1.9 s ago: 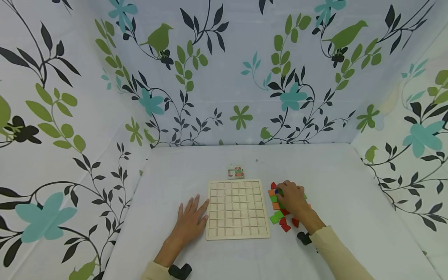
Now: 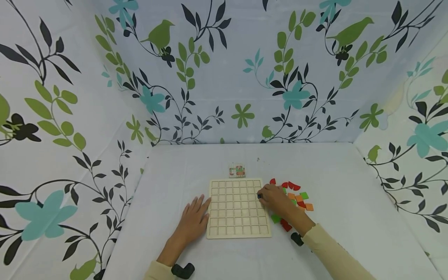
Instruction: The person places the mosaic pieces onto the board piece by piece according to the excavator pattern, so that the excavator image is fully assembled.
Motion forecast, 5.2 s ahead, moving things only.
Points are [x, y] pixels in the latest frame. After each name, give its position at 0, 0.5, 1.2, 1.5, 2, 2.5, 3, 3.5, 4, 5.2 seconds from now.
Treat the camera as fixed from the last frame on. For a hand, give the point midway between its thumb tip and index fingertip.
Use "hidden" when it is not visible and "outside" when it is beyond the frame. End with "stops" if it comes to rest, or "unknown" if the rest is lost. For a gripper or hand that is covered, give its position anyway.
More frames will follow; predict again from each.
right hand: [254, 196] [256, 199] [255, 196] [254, 197] [256, 197] [256, 198] [253, 195] [254, 196] [254, 196] [262, 189]

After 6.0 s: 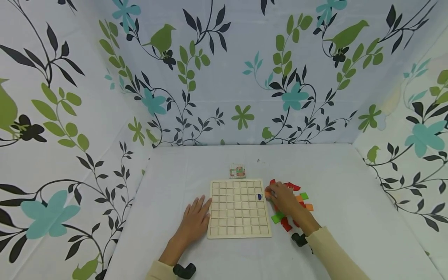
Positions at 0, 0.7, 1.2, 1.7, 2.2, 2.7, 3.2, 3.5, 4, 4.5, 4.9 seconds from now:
orange square tile: [267, 194] [261, 203] stops
right hand: [262, 194] [256, 207] [256, 206] [256, 207] [268, 184] [267, 182] [267, 185] stops

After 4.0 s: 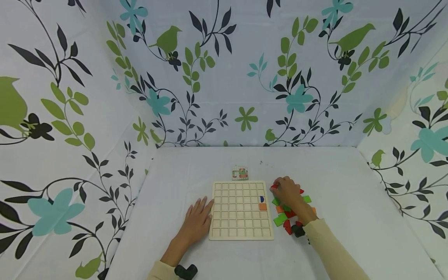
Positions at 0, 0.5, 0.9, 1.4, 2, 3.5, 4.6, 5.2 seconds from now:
red quarter-circle tile: [274, 187] [274, 188] [276, 187] [277, 186] [277, 189] [266, 208] [264, 213] [264, 215]
right hand: [268, 187] [267, 188] [267, 188] [270, 189] [271, 189] [261, 209] [258, 217] [268, 203]

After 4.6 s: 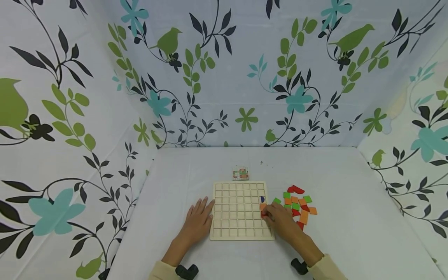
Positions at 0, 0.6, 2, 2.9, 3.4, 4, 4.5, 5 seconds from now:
red quarter-circle tile: [290, 189] [290, 189] [280, 187] [278, 187] [272, 195] [267, 220] stops
right hand: [259, 217] [268, 204] [275, 185] [271, 188] [265, 196] [260, 223] stops

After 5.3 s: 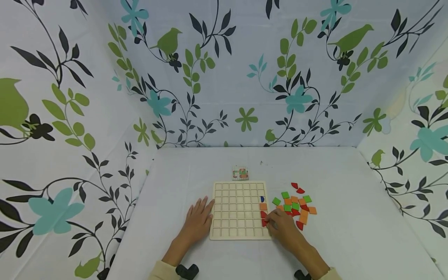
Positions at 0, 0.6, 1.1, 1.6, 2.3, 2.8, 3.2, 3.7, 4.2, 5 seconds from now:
red quarter-circle tile: [295, 185] [294, 185] [290, 182] [288, 183] [265, 183] [253, 190] stops
green square tile: [285, 195] [285, 195] [285, 195] [285, 195] [285, 195] [285, 195] [285, 195] [284, 194] [278, 192] [273, 191]
right hand: [261, 224] [288, 190] [287, 183] [282, 184] [259, 184] [248, 194] [250, 194] [278, 193] [272, 191] [267, 191]

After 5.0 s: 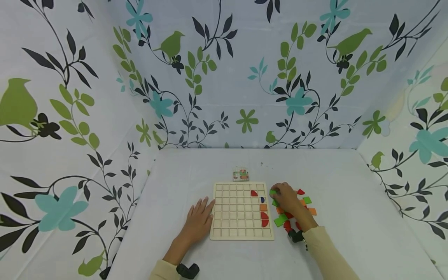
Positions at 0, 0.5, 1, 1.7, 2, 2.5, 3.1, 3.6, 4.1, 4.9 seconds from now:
green square tile: [273, 192] [259, 196] [255, 200] stops
orange square tile: [288, 202] [288, 202] [288, 202] [287, 201] [286, 200] [286, 200] [283, 198] [278, 192] [257, 206] [255, 207]
right hand: [267, 192] [253, 196] [250, 201] [257, 199] [278, 197] [279, 200] [279, 199] [272, 193] [252, 206] [251, 209]

